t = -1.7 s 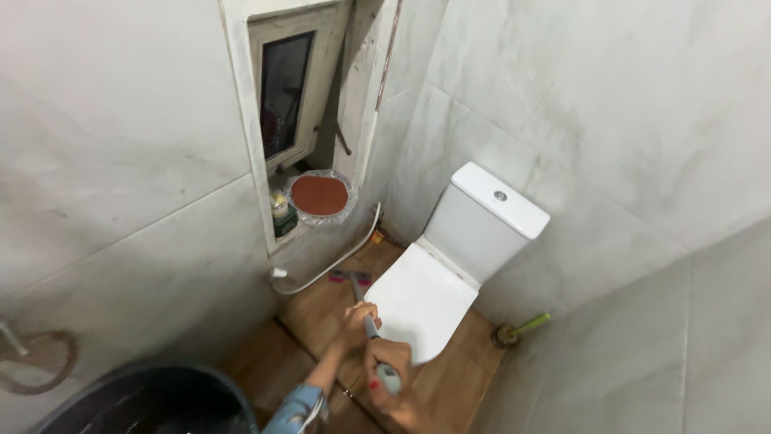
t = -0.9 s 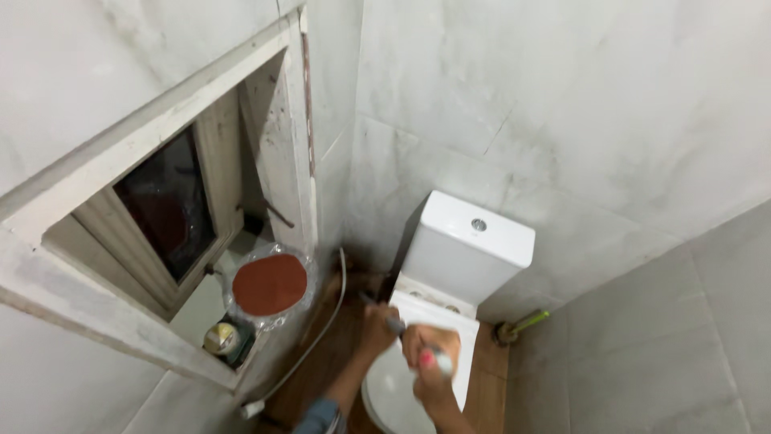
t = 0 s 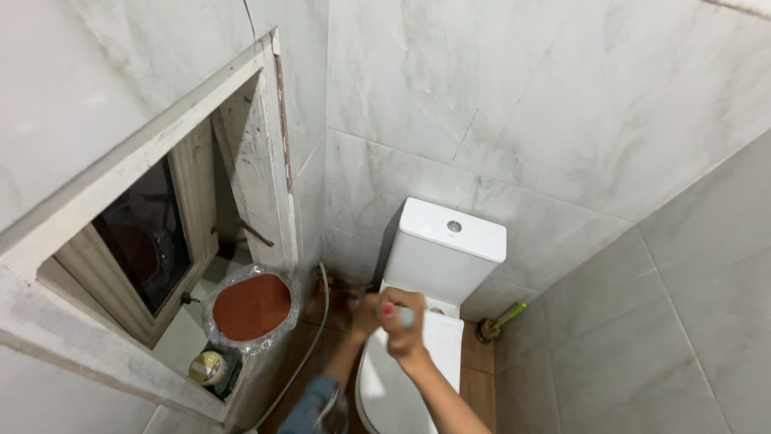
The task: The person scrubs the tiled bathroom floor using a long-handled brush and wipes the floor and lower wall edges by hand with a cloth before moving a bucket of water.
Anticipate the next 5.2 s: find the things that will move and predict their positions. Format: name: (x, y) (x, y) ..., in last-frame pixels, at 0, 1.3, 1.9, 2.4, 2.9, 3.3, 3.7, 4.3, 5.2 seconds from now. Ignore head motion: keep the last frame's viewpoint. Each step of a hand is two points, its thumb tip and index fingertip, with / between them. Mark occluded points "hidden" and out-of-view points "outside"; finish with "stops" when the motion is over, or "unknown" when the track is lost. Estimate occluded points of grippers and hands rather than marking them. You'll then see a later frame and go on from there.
long-handled floor brush: (383, 310) (367, 321) (370, 331) (378, 339) (411, 390) (438, 429) outside outside outside
left hand: (396, 308)/(390, 310) (382, 314)/(366, 311) (377, 330)/(368, 333) (378, 332)/(374, 335) (393, 380)/(392, 382) (412, 394)/(403, 403) outside outside outside
right hand: (384, 302)/(384, 311) (351, 316)/(362, 324) (399, 347)/(394, 360) (426, 346)/(418, 362) (520, 424)/(486, 425) outside outside outside outside

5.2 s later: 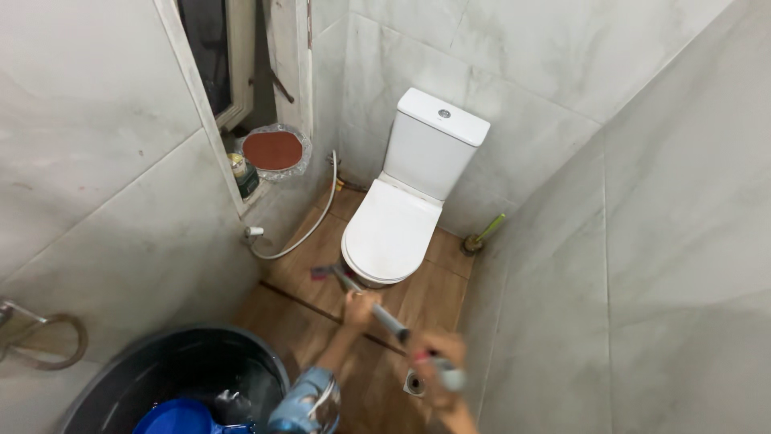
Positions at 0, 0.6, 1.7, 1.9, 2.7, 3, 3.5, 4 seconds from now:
long-handled floor brush: (384, 317) (393, 325) (449, 342) (477, 368) (463, 286) (479, 302) (472, 272) (500, 315)
left hand: (386, 311)/(379, 308) (392, 322)/(381, 308) (461, 339)/(458, 334) (459, 350)/(459, 347) (478, 304)/(466, 298) (483, 317)/(478, 315) (476, 287)/(469, 282) (487, 331)/(487, 324)
right hand: (414, 355)/(421, 364) (460, 362)/(464, 365) (466, 405)/(472, 411) outside (473, 321)/(478, 330) (506, 329)/(511, 346) (497, 300)/(502, 309) (549, 329)/(549, 348)

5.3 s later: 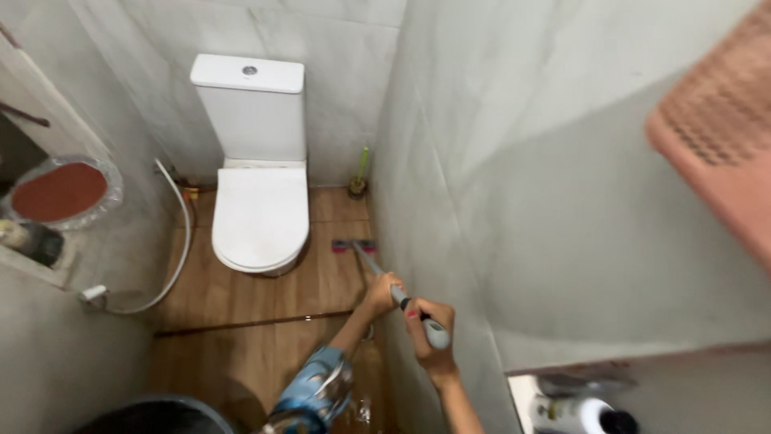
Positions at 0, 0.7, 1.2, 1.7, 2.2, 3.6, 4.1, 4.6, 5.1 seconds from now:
long-handled floor brush: (393, 289) (438, 385) (273, 404) (423, 378) (299, 398) (293, 394) (406, 376) (356, 391) (385, 407)
left hand: (411, 293)/(403, 293) (430, 374)/(424, 366) (296, 375)/(291, 363) (423, 361)/(420, 355) (322, 380)/(311, 380) (307, 366)/(301, 364) (411, 368)/(405, 359) (357, 381)/(355, 373) (387, 385)/(385, 384)
right hand: (410, 310)/(417, 326) outside outside outside outside/(371, 426) (355, 415)/(369, 407) (472, 422)/(484, 428) outside outside

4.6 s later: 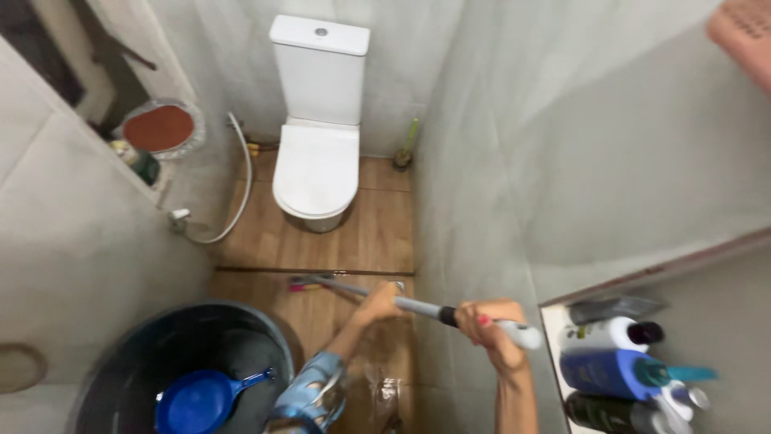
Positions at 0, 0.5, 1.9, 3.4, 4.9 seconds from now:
long-handled floor brush: (410, 305) (434, 322) outside outside outside
left hand: (402, 311)/(400, 305) (428, 320)/(426, 319) (485, 422)/(481, 416) outside outside
right hand: (484, 321)/(496, 340) (488, 363)/(501, 370) outside outside outside

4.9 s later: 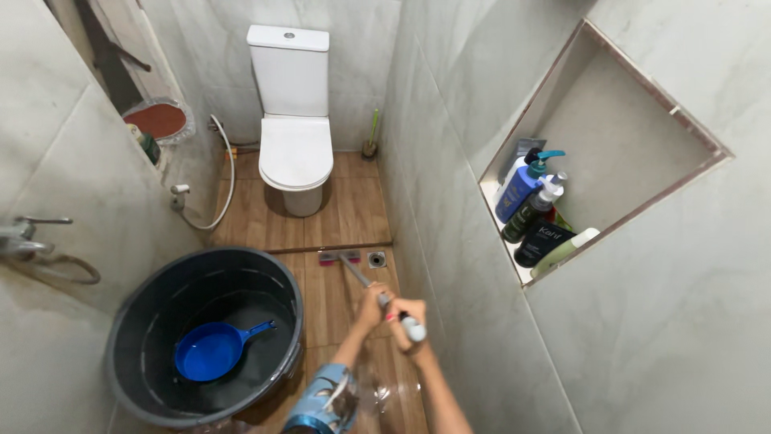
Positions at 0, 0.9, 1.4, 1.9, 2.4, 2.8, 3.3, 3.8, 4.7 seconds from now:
long-handled floor brush: (376, 293) (342, 310) (390, 293) (424, 287) (401, 243) (363, 203) (305, 152) (285, 121) (323, 112)
left hand: (393, 295)/(390, 299) (362, 308)/(356, 316) (390, 305)/(383, 307) (403, 304)/(395, 306) (393, 283)/(388, 283) (376, 266)/(370, 266) (323, 241)/(321, 239) (307, 219)/(296, 222) (330, 183)/(320, 178)
right hand: (388, 319)/(398, 324) (420, 325)/(381, 320) (463, 305)/(418, 304) (505, 293)/(450, 296) (496, 245)/(445, 255) (464, 183)/(423, 207) (354, 157)/(363, 174) (333, 139)/(344, 155) (366, 121)/(370, 129)

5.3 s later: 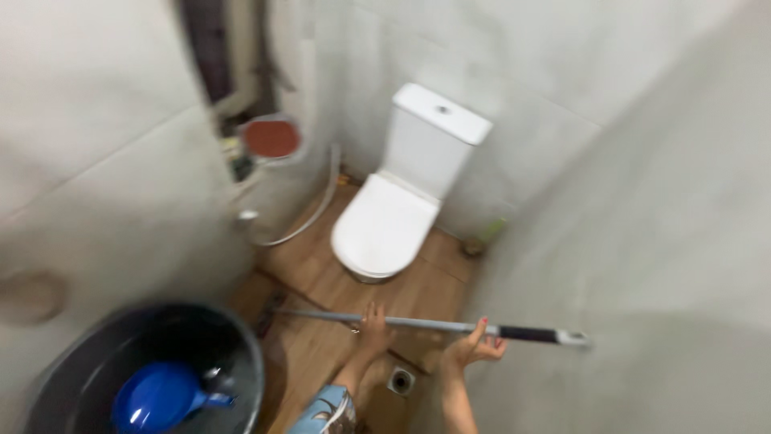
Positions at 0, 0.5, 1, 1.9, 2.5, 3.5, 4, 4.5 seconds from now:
long-handled floor brush: (416, 322) outside stops
large dark gray bucket: (145, 374) (145, 374) (187, 433) (206, 428) outside outside outside outside
left hand: (401, 328)/(384, 295) (190, 408)/(157, 390) outside outside outside outside outside outside
right hand: (484, 318)/(506, 333) (327, 346)/(357, 352) (236, 430)/(264, 411) outside/(280, 426) outside outside outside outside

